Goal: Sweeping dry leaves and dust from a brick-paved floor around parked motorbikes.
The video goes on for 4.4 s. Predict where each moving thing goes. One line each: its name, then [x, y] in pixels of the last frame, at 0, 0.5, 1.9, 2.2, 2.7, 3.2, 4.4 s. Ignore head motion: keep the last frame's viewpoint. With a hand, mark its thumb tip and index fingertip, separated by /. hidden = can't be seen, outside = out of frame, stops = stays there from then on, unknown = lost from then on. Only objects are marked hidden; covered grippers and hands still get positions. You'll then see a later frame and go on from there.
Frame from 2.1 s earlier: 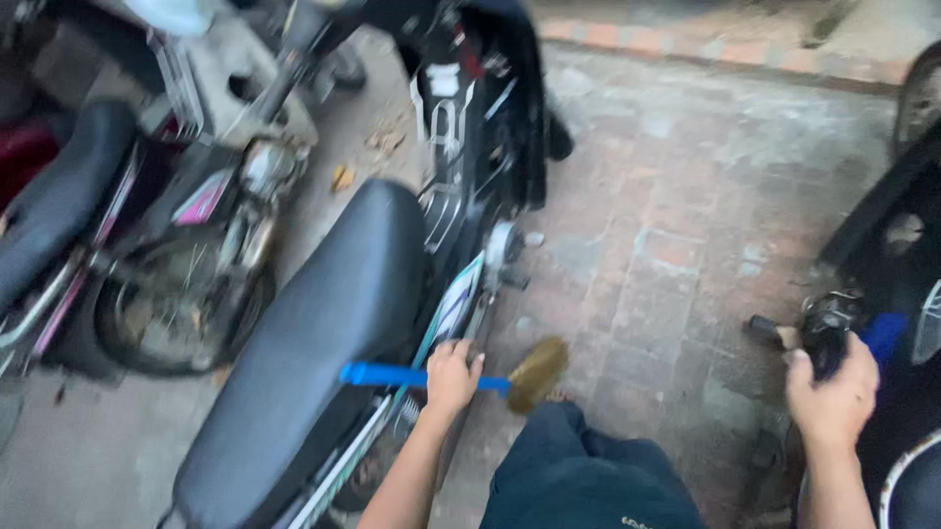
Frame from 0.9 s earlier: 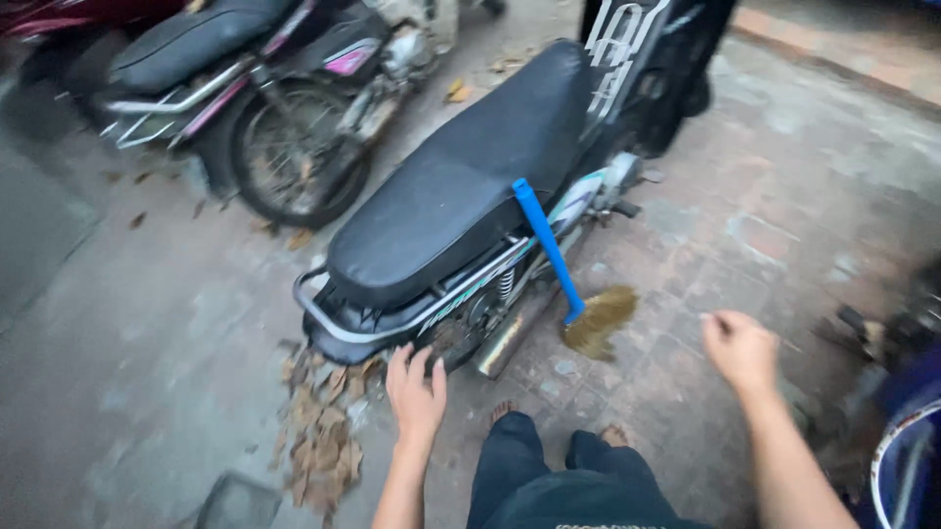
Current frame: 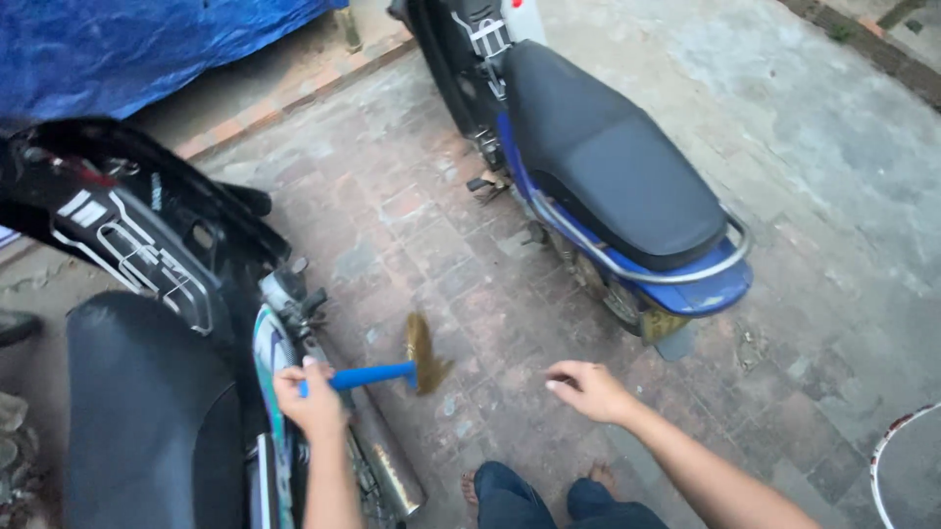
straw broom with blue handle: [379, 373] [488, 258] [676, 181] [607, 242] [613, 193] [673, 196] [734, 313]
left hand: [312, 362]/[305, 377] [735, 510]/[730, 505] [723, 142]/[726, 151] [688, 188]/[681, 199] [666, 157]/[651, 170] [732, 156]/[731, 170] outside/[940, 347]
right hand: [551, 385]/[546, 373] [549, 281]/[536, 293] [793, 171]/[762, 145] [788, 218]/[721, 191] [732, 180]/[692, 149] [793, 188]/[754, 159] outside

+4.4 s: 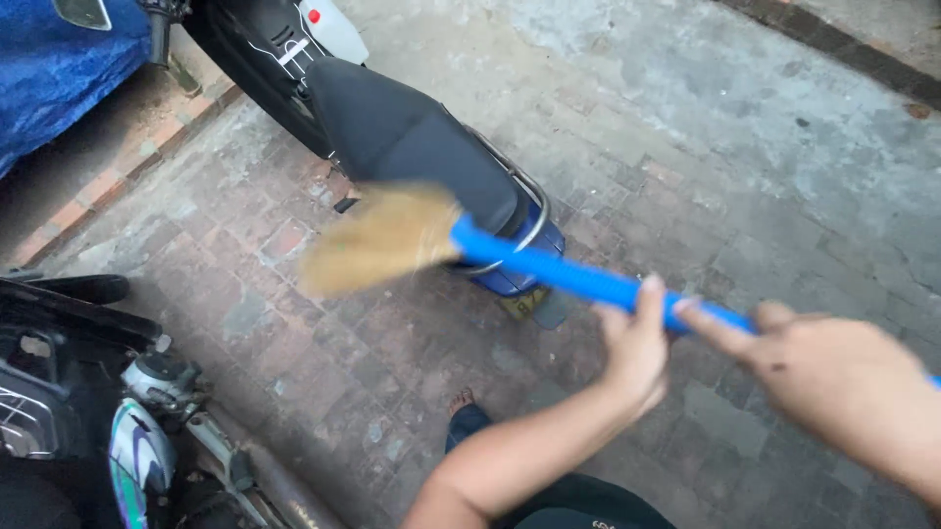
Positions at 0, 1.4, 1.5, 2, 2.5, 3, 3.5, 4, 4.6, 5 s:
straw broom with blue handle: [566, 275] [388, 222] [321, 151] [293, 133] [238, 203] [295, 211] [307, 263] [257, 279] [301, 317] [231, 277]
left hand: [647, 282]/[647, 285] [449, 199]/[459, 199] [423, 166]/[428, 164] [352, 193]/[376, 195] [278, 181]/[285, 188] [316, 227]/[308, 223] [312, 315]/[309, 295] [280, 322]/[268, 308] [293, 389]/[285, 367] [256, 380]/[229, 351]
right hand: [767, 363]/[680, 317] [521, 219]/[458, 214] [448, 134]/[398, 134] [320, 117]/[329, 110] [354, 174]/[348, 156] [311, 238]/[322, 243] [383, 233]/[391, 240] [394, 233]/[404, 238] [395, 245]/[403, 249] [348, 252]/[358, 253]

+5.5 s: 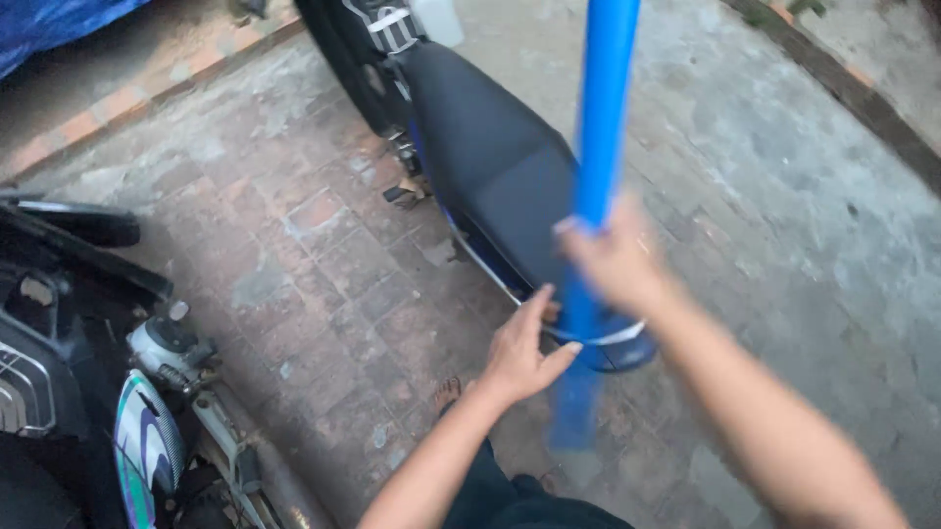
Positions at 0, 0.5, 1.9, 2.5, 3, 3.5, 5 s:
straw broom with blue handle: [603, 118] [762, 398] [804, 362] [762, 274] [710, 156] [684, 141] [689, 183]
left hand: [564, 345]/[537, 290] [583, 419]/[573, 395] [642, 317]/[607, 293] [667, 283]/[624, 272] [674, 260]/[644, 255] [670, 262]/[641, 255] [667, 268]/[640, 257]
right hand: [576, 229]/[598, 212] [857, 457]/[854, 422] [908, 429]/[901, 411] [835, 299]/[821, 289] [764, 180]/[749, 181] [706, 157]/[700, 172] [711, 198]/[708, 208]

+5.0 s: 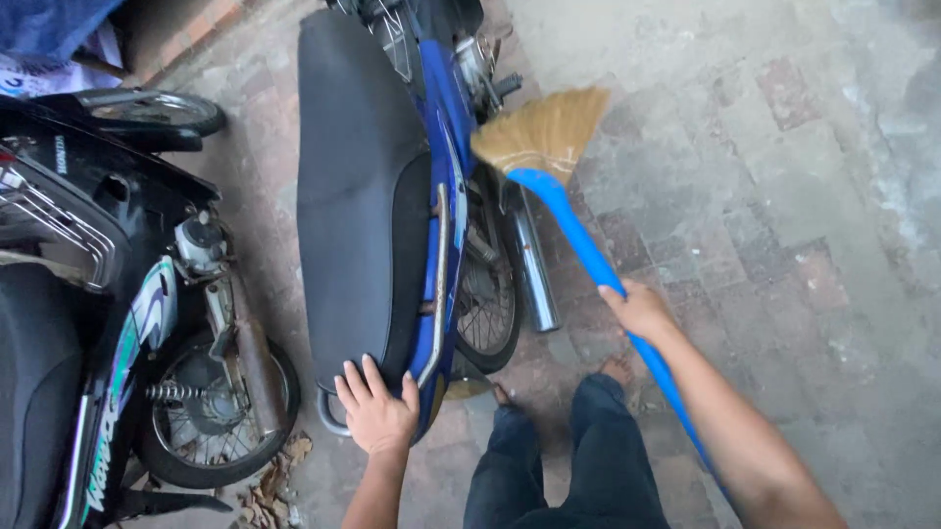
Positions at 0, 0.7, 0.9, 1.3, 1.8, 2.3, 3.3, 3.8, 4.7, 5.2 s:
straw broom with blue handle: [591, 257] [615, 485] [660, 521] outside [679, 308] [696, 355] [776, 278] [637, 178] [624, 42] [602, 12]
left hand: [406, 377]/[364, 357] [407, 387]/[369, 374] [453, 441]/[414, 427] outside [600, 483]/[592, 469] [655, 449]/[640, 439] [686, 364]/[675, 358] [589, 218]/[573, 217] [449, 176]/[407, 171] [450, 179]/[417, 182]
right hand: [600, 292]/[609, 298] outside outside outside [708, 340]/[706, 322] [732, 374]/[710, 348] [824, 315]/[821, 298] [721, 223]/[687, 178] [677, 80]/[663, 47] [645, 42]/[624, 22]

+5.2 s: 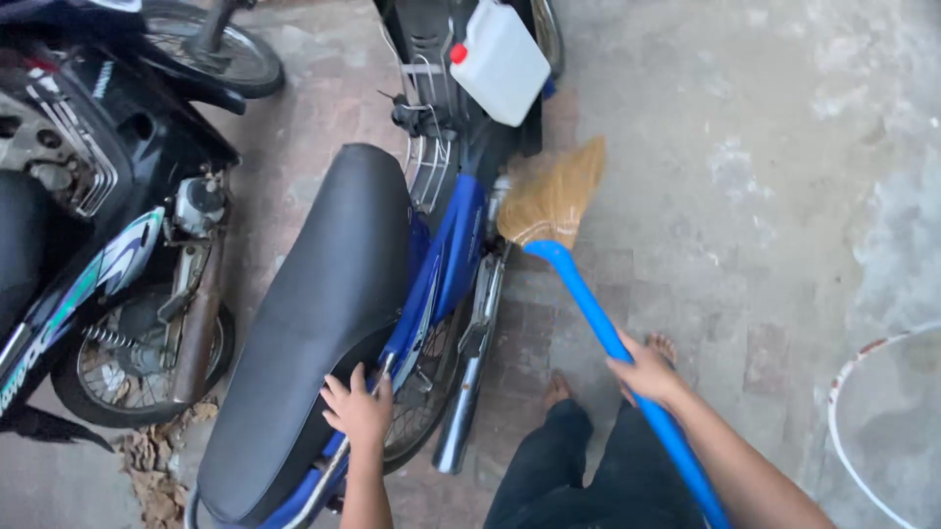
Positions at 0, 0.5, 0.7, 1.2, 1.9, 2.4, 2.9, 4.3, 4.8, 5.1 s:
straw broom with blue handle: [593, 312] [595, 290] [648, 279] [669, 240] [644, 244] [613, 246] [606, 237] [585, 378] [590, 381] outside
left hand: [389, 382]/[362, 367] [556, 336]/[527, 321] [600, 338]/[571, 323] [623, 335]/[591, 321] [620, 321]/[588, 322] [619, 329]/[593, 327] [617, 336]/[593, 335] [578, 376]/[610, 363] [545, 482]/[560, 459] outside
right hand: [608, 369]/[606, 330] [636, 337]/[625, 303] [691, 329]/[674, 290] [691, 280]/[678, 253] [683, 287]/[663, 256] [651, 285]/[631, 249] [647, 274]/[626, 241] [677, 418]/[642, 371] [679, 446]/[644, 386] outside

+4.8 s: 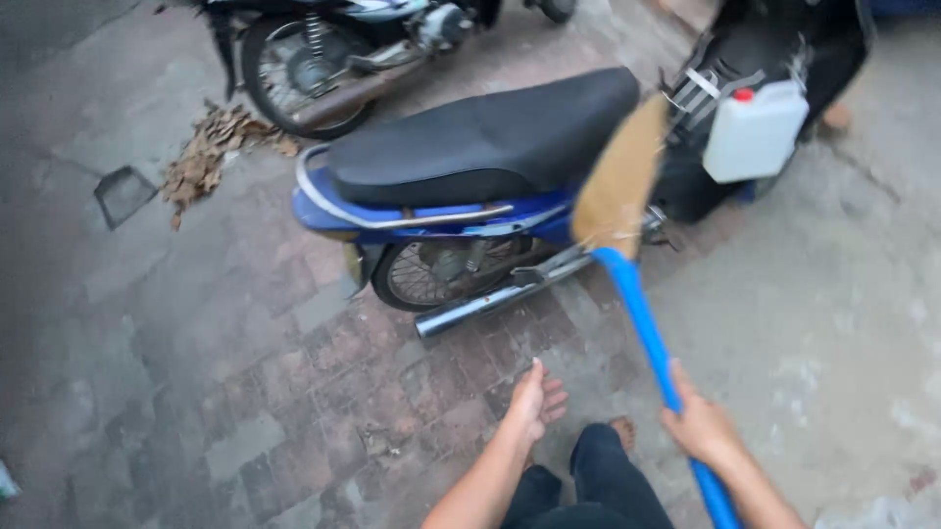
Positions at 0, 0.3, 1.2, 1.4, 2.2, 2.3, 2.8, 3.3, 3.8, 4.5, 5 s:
straw broom with blue handle: [644, 326] [448, 401] [397, 325] [384, 338] [606, 257] [610, 267] [599, 255] [621, 321] [709, 341] [722, 313] outside
left hand: [537, 360]/[548, 367] [467, 391]/[474, 393] [426, 335]/[426, 334] [424, 341]/[422, 344] [530, 345]/[519, 319] [528, 350]/[521, 332] [582, 321]/[567, 307] [628, 330]/[624, 337] [664, 341]/[643, 336] [701, 326]/[684, 327] [790, 317]/[776, 311]
right hand: [661, 411]/[674, 362] [521, 479]/[505, 417] [486, 448]/[465, 379] [490, 461]/[466, 388] [614, 368]/[640, 307] [611, 368]/[635, 309] [639, 409]/[654, 337] [686, 489]/[680, 417] [707, 400]/[697, 400] [737, 372]/[725, 377] [919, 428]/[918, 414]

